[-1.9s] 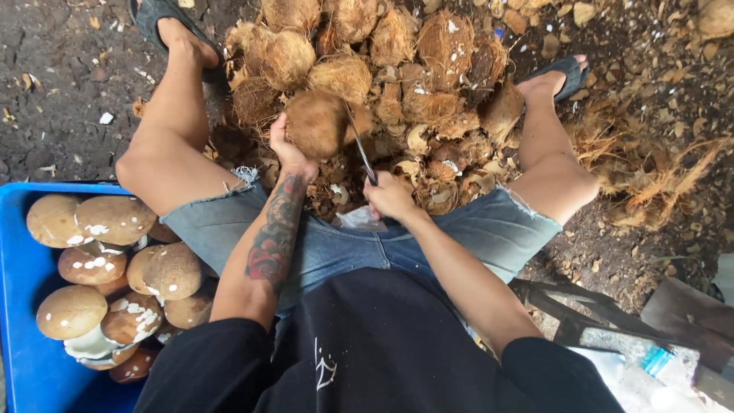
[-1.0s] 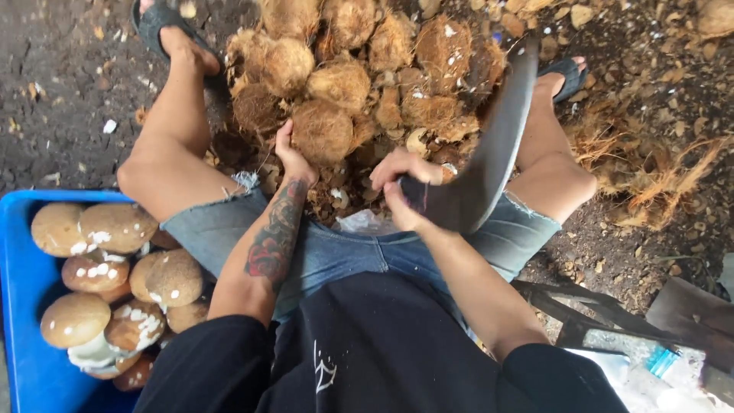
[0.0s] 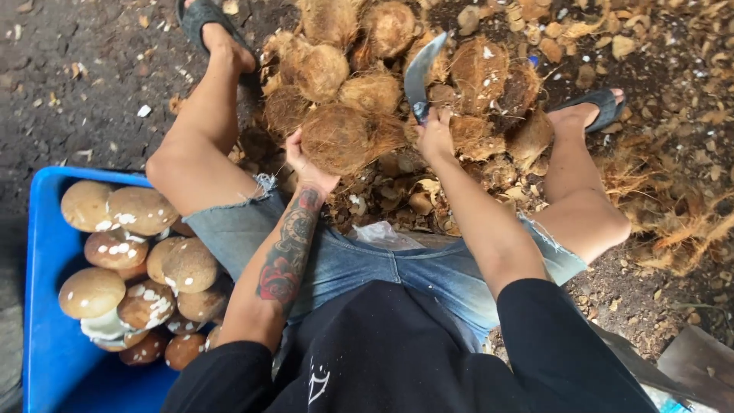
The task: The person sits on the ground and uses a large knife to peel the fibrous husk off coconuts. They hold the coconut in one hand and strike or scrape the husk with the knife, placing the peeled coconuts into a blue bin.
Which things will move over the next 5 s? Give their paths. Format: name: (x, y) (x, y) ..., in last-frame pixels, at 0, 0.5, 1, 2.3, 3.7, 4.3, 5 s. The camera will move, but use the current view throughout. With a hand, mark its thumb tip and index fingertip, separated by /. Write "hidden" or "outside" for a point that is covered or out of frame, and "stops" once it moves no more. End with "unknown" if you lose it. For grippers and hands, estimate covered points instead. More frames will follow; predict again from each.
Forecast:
brown coconut: (335, 139) (364, 135) (380, 157) (385, 159) (401, 182) (386, 173) (401, 167)
bunch of coconut husk fibre: (387, 135) (420, 121) (412, 123) (412, 110) (437, 120) (434, 115) (469, 124)
left hand: (300, 127)/(323, 118) (319, 132)/(334, 119) (396, 188)/(381, 126) (410, 171)/(377, 124) (398, 210)/(404, 147) (382, 184)/(369, 130) (417, 182)/(388, 143)
right hand: (410, 128)/(422, 115) (406, 125)/(406, 130) (407, 135)/(417, 129) (410, 131)/(413, 152) (426, 130)/(429, 116) (457, 118)/(455, 110) (452, 123)/(480, 116)

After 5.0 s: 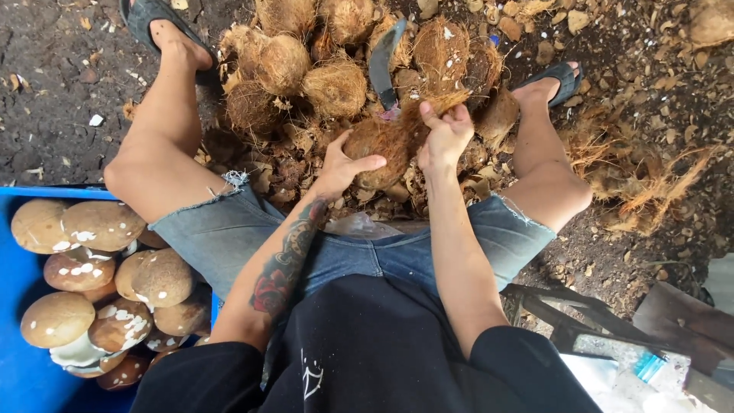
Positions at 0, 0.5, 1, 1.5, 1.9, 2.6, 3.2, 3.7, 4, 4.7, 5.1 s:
brown coconut: (377, 154) (382, 167) (367, 175) (364, 171) (367, 169) (370, 178) (377, 175) (337, 150) (339, 141) (331, 143) (311, 117)
bunch of coconut husk fibre: (442, 106) (464, 91) (547, 61) (414, 136) (440, 124) (455, 126) (429, 107) (687, 100) (634, 135) (603, 139) (603, 139)
left hand: (393, 167)/(362, 131) (381, 173)/(358, 139) (343, 185)/(359, 149) (360, 183)/(361, 135) (370, 187)/(358, 133) (370, 206)/(358, 136) (378, 206)/(373, 147) (318, 138)/(336, 133) (321, 121)/(335, 122) (304, 123)/(322, 117) (272, 99)/(309, 90)
right hand: (424, 106)/(452, 97) (446, 83)/(485, 84) (547, 70)/(579, 38) (390, 144)/(399, 138) (414, 131)/(427, 134) (436, 128)/(434, 140) (419, 118)/(427, 120) (668, 94)/(685, 77) (617, 145)/(630, 140) (544, 104)/(541, 111) (394, 130)/(410, 109)

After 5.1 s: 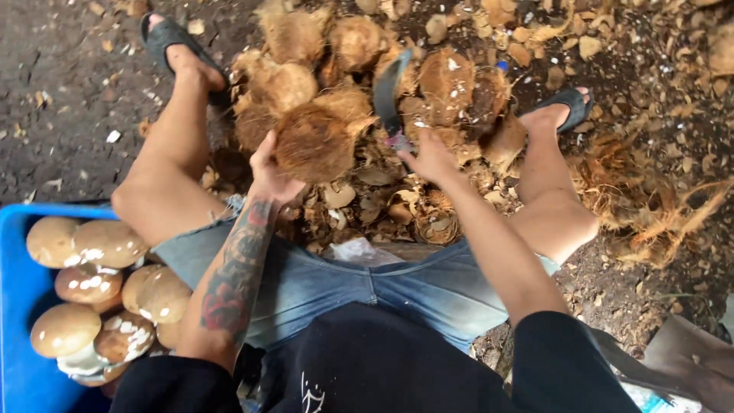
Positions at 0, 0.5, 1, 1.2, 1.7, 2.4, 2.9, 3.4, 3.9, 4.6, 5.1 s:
brown coconut: (313, 143) (303, 158) (321, 149) (319, 156) (314, 154) (315, 158) (314, 156) (317, 158) (314, 155) stops
large curved knife: (387, 101) (388, 102) (389, 161) (407, 194) (401, 204) (358, 184) (357, 185) (364, 178) (408, 202) (357, 189) (374, 196)
left hand: (275, 127)/(312, 117) (257, 138)/(305, 130) (282, 128)/(316, 122) (288, 140)/(319, 137) (284, 139)/(313, 135) (287, 137)/(311, 132) (288, 136)/(314, 131) (286, 138)/(316, 130) (282, 136)/(311, 134) (276, 129)/(304, 124) (281, 136)/(311, 133)
right hand: (397, 153)/(414, 132) (383, 144)/(397, 141) (394, 198)/(372, 203) (403, 259)/(380, 233) (402, 263)/(378, 235) (374, 207)/(370, 232) (366, 207)/(372, 236) (366, 196)/(369, 220) (386, 266)/(381, 222) (360, 212)/(368, 239) (368, 237)/(370, 216)

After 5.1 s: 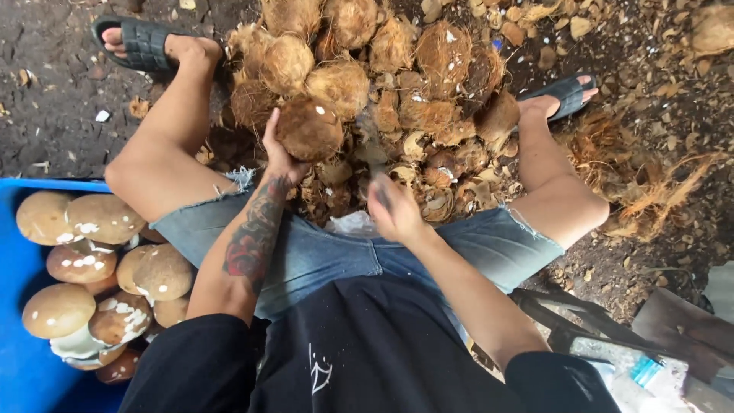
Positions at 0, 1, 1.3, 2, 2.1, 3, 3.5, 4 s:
large curved knife: (373, 161) (418, 140) (350, 162) (357, 167) (354, 165) (422, 127) (384, 161) (355, 173)
right hand: (366, 205)/(367, 186) (386, 217)/(371, 206) (352, 183)/(366, 212) (361, 189)/(371, 214) (355, 198)/(370, 211) (390, 196)/(394, 195) (382, 200)/(381, 203) (361, 212)/(361, 215)

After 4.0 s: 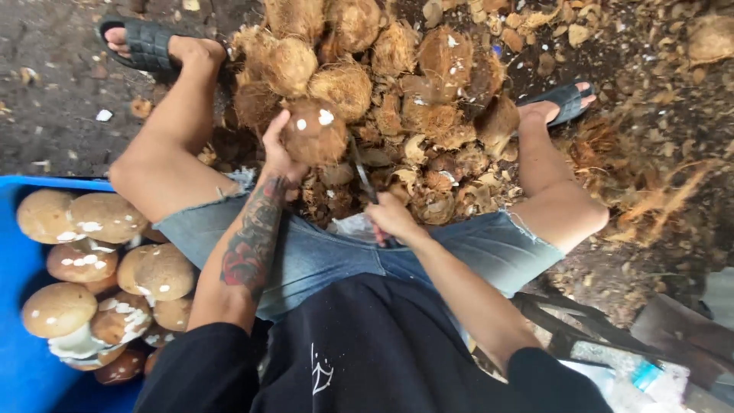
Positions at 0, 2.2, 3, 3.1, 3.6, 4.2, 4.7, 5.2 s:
large curved knife: (361, 172) (366, 166) (363, 163) (398, 177) (356, 169) (350, 161) (472, 253) (431, 111)
left hand: (286, 103)/(309, 103) (292, 106)/(314, 105) (291, 108)/(318, 110) (285, 100)/(313, 101) (286, 102)/(313, 103) (284, 104)/(304, 103) (284, 94)/(307, 93) (270, 103)/(304, 101)
right hand: (367, 211)/(366, 214) (372, 211)/(378, 216) (375, 200)/(373, 188) (391, 207)/(393, 214) (370, 209)/(373, 194) (360, 204)/(367, 207) (381, 210)/(382, 205) (391, 182)/(395, 183)

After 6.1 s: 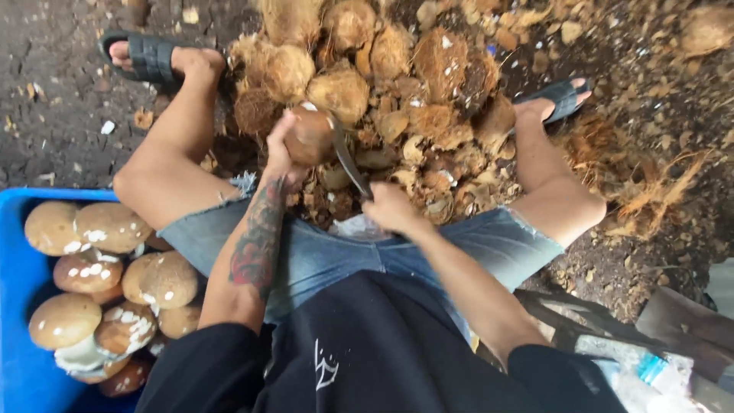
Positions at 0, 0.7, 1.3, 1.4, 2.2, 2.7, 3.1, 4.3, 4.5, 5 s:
brown coconut: (312, 135) (323, 141) (313, 137) (312, 137) (312, 136) (317, 136) (319, 135) (308, 138) (317, 143) (323, 149)
large curved knife: (350, 164) (365, 167) (442, 118) (527, 196) (365, 176) (440, 217) (458, 142) (424, 120) (574, 177) (378, 154)
left hand: (294, 113)/(311, 113) (295, 112)/(312, 114) (284, 115)/(308, 114) (292, 117)/(309, 118) (286, 109)/(309, 111) (304, 112)/(302, 116) (302, 111)/(313, 113) (268, 112)/(301, 107) (291, 116)/(316, 122) (304, 124)/(322, 128)
right hand: (365, 203)/(368, 197) (370, 212)/(373, 219) (375, 199)/(387, 195) (360, 206)/(365, 202) (370, 208)/(372, 208) (370, 201)/(369, 197) (395, 190)/(396, 188) (390, 200)/(390, 197) (403, 225)/(416, 227) (378, 200)/(380, 204)

